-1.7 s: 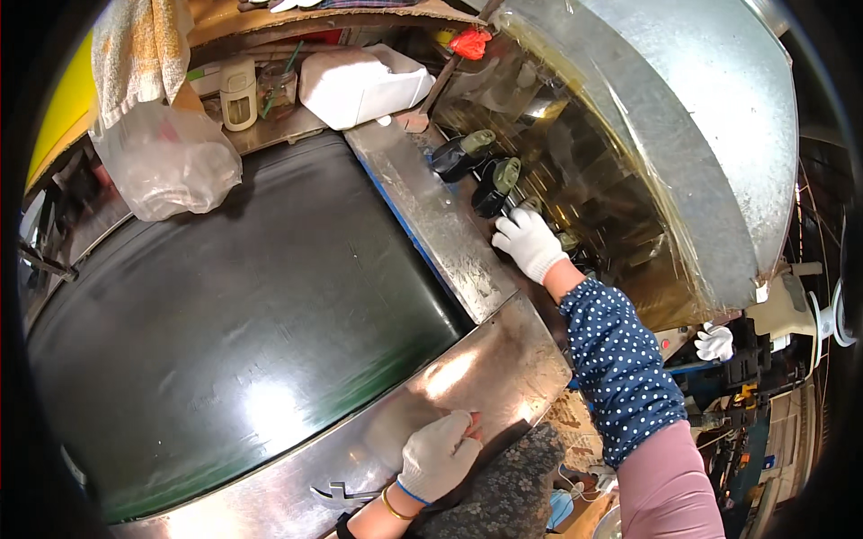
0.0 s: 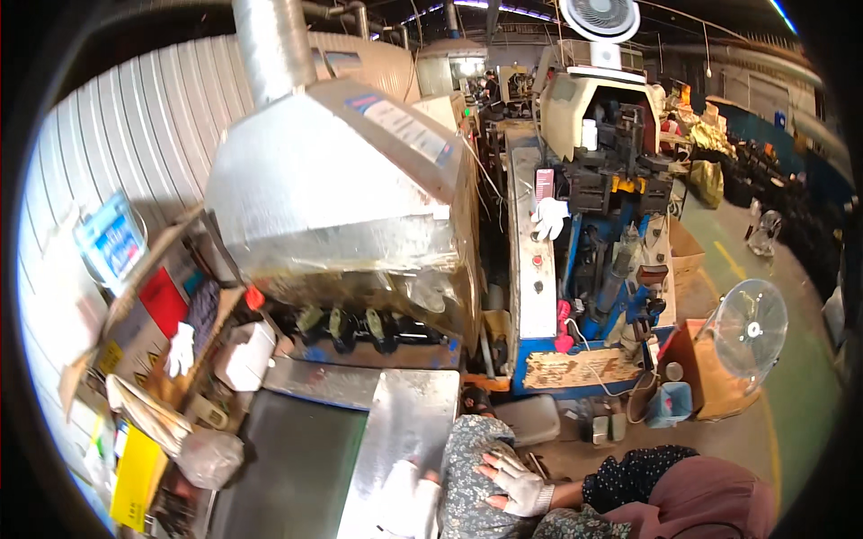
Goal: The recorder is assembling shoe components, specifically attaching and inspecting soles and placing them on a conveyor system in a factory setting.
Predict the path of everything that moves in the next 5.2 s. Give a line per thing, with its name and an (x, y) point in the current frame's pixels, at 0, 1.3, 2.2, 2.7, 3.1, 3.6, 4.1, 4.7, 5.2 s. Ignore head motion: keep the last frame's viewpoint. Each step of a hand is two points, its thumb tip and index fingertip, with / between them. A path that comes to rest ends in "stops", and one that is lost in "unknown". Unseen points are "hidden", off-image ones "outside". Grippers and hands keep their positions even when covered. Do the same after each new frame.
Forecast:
black shoe upper on green last with white insole: hidden hidden hidden hidden hidden outside outside (533, 537) (536, 532)
left hand: (433, 478)/(422, 474) (526, 526)/(523, 518) (531, 526)/(526, 514) outside unknown
right hand: (489, 499)/(480, 467) (482, 501)/(466, 473) (487, 496)/(472, 472) (507, 492)/(499, 460) (500, 498)/(494, 464) (495, 498)/(487, 465) (460, 489)/(441, 454) (536, 471)/(526, 462) (503, 496)/(495, 493)

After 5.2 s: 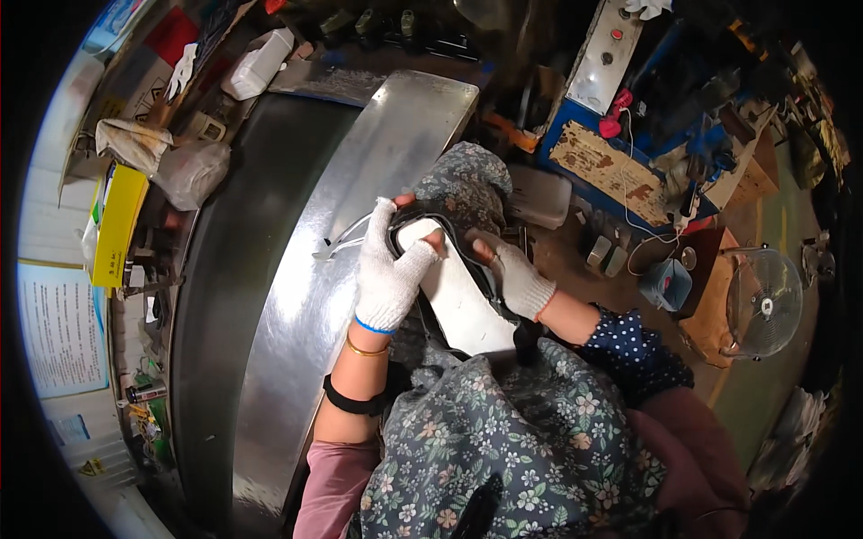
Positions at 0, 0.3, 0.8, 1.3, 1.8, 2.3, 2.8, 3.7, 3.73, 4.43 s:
black shoe upper on green last with white insole: (458, 294) (465, 279) (464, 283) (411, 274) (435, 270) (450, 291) (445, 283) (441, 302) (446, 299) (494, 230)
left hand: (434, 237)/(411, 200) (446, 216)/(427, 189) (433, 220)/(422, 186) (389, 236)/(372, 213) (400, 275)/(401, 263) (430, 218)/(428, 196) (426, 236)/(417, 199) (441, 262)/(418, 202) (452, 271)/(425, 203) (389, 239)/(374, 221)
right hand: (467, 244)/(463, 241) (464, 245)/(479, 238) (462, 288)/(469, 235) (415, 271)/(439, 222) (439, 294)/(470, 222) (445, 204)/(406, 190) (442, 209)/(416, 217) (435, 271)/(426, 205) (441, 280)/(431, 207) (589, 216)/(547, 214)

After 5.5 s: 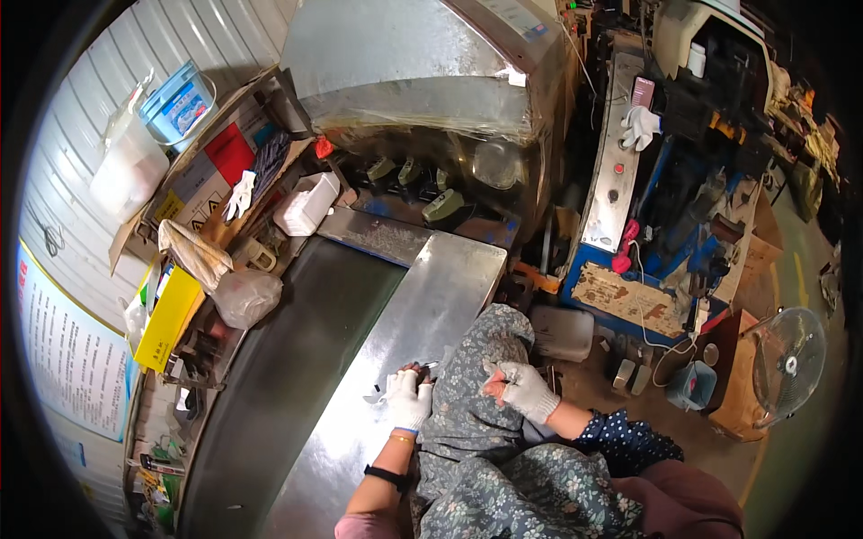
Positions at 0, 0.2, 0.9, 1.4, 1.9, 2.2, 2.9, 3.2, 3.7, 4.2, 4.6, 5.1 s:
black shoe upper on green last with white insole: hidden hidden (227, 513) (227, 513) (233, 506) (231, 504) (267, 402) (267, 382) (428, 425) (490, 449) (488, 413) (491, 415)
left hand: (425, 379)/(416, 366) (436, 407)/(445, 406) (495, 426)/(498, 428) (322, 476)/(318, 471) (246, 529)/(245, 530) (242, 521)/(243, 523) (280, 441)/(263, 437) (303, 399)/(297, 400) (448, 449)/(427, 395) (520, 395)/(510, 367) (483, 370)/(475, 331) (476, 383)/(460, 356)
right hand: (485, 387)/(486, 387) (527, 356)/(509, 386) (535, 343)/(515, 387) (508, 351)/(482, 377) (520, 350)/(483, 358) (506, 357)/(468, 375) (494, 359)/(457, 377) (479, 369)/(452, 388) (504, 430)/(498, 356) (542, 461)/(528, 395) (521, 389)/(516, 379) (493, 393)/(508, 395)

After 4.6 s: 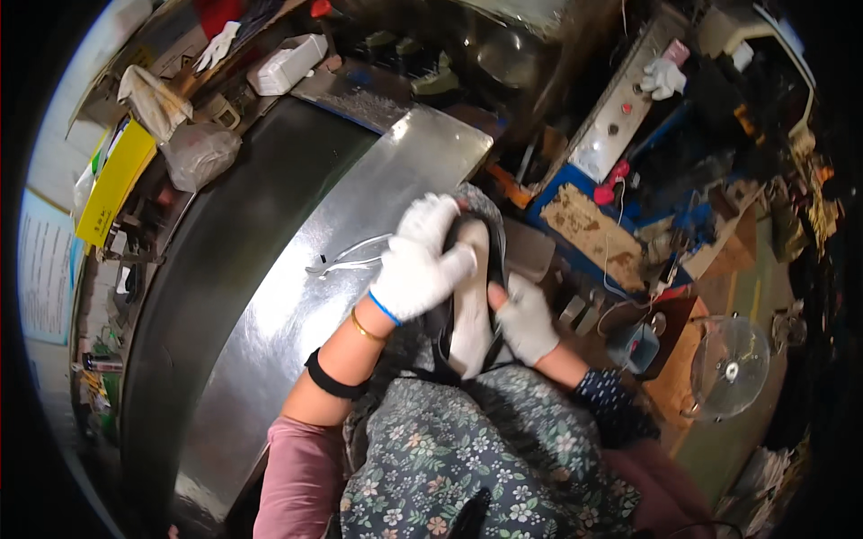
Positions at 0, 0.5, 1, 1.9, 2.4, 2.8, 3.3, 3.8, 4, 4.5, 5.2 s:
black shoe upper on green last with white insole: (465, 294) (462, 304) (452, 320) (426, 294) (443, 312) (453, 309) (454, 311) (458, 313) (455, 318) (446, 320) (480, 323)
left hand: (456, 250)/(456, 202) (443, 265)/(430, 232) (403, 245)/(419, 215) (378, 299)/(378, 295) (408, 218)/(449, 224) (447, 271)/(443, 240) (436, 264)/(444, 243) (443, 271)/(441, 239) (445, 265)/(441, 231) (458, 301)/(447, 232) (373, 270)/(359, 248)
right hand: (491, 286)/(484, 274) (460, 283)/(473, 290) (462, 321)/(467, 282) (430, 317)/(462, 264) (482, 274)/(470, 241) (461, 253)/(433, 239) (449, 264)/(438, 258) (476, 256)/(442, 251) (461, 258)/(437, 245) (454, 286)/(442, 239) (560, 299)/(525, 296)

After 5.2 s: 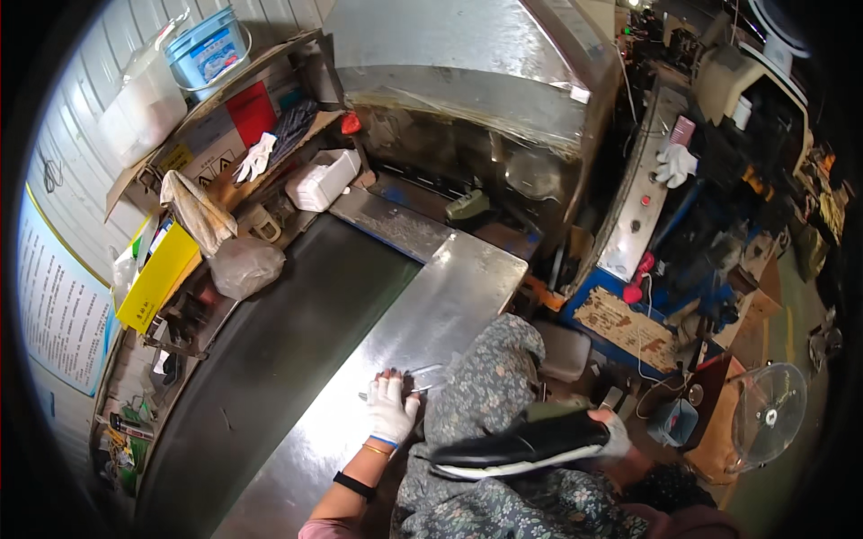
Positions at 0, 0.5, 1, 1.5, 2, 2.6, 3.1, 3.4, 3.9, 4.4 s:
black shoe upper on green last with white insole: (468, 208) (468, 208) (490, 194) (502, 209) stops
black shoe upper on green last with white insole: (523, 442) (413, 199) (410, 194) (403, 183) (399, 192) stops
thin dark scrap strip: (227, 419) (227, 419) (227, 419) (227, 419) (227, 419) (227, 419) (227, 419) (227, 419) (255, 390) (412, 439)
left hand: (419, 397)/(405, 377) (424, 405)/(408, 386) (421, 409)/(405, 389) (423, 410)/(408, 395) (423, 405)/(407, 388) (397, 431)/(379, 414) (265, 447)/(259, 442) (245, 419)/(242, 412) (261, 400)/(264, 401) (409, 444)/(414, 440)
right hand: (594, 411)/(562, 412) (417, 206)/(429, 181) (480, 224)/(484, 213) (392, 226)/(389, 211) (463, 383)/(454, 377) (468, 429)/(464, 427) (469, 428)/(461, 426) (462, 427)/(455, 425) (456, 430)/(452, 428) (435, 440)/(435, 440)

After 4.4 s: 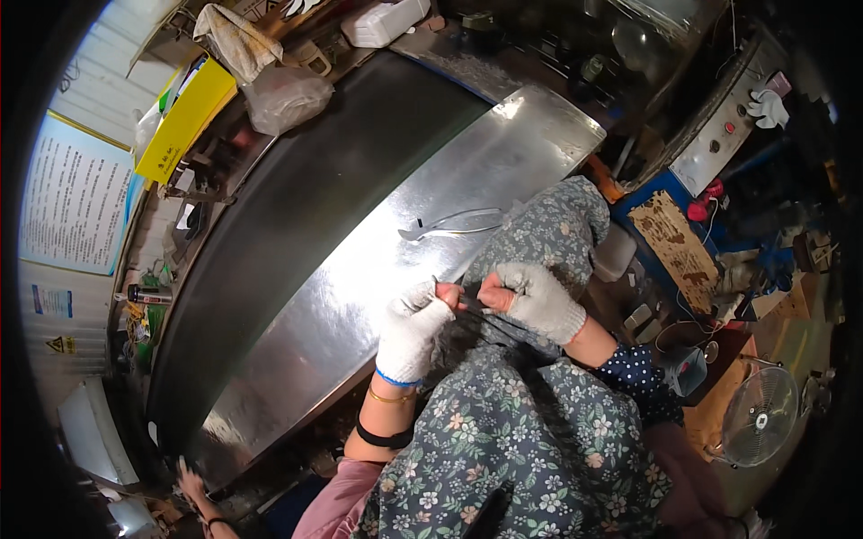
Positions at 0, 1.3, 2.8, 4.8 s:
black shoe upper on green last with white insole: hidden (209, 374) (568, 316) (536, 314)
left hand: (449, 294)/(455, 291) (223, 383)/(218, 389) (468, 249)/(482, 227) (527, 249)/(525, 217)
right hand: (481, 295)/(480, 295) (469, 303)/(474, 299) (584, 290)/(591, 263) (564, 324)/(570, 304)

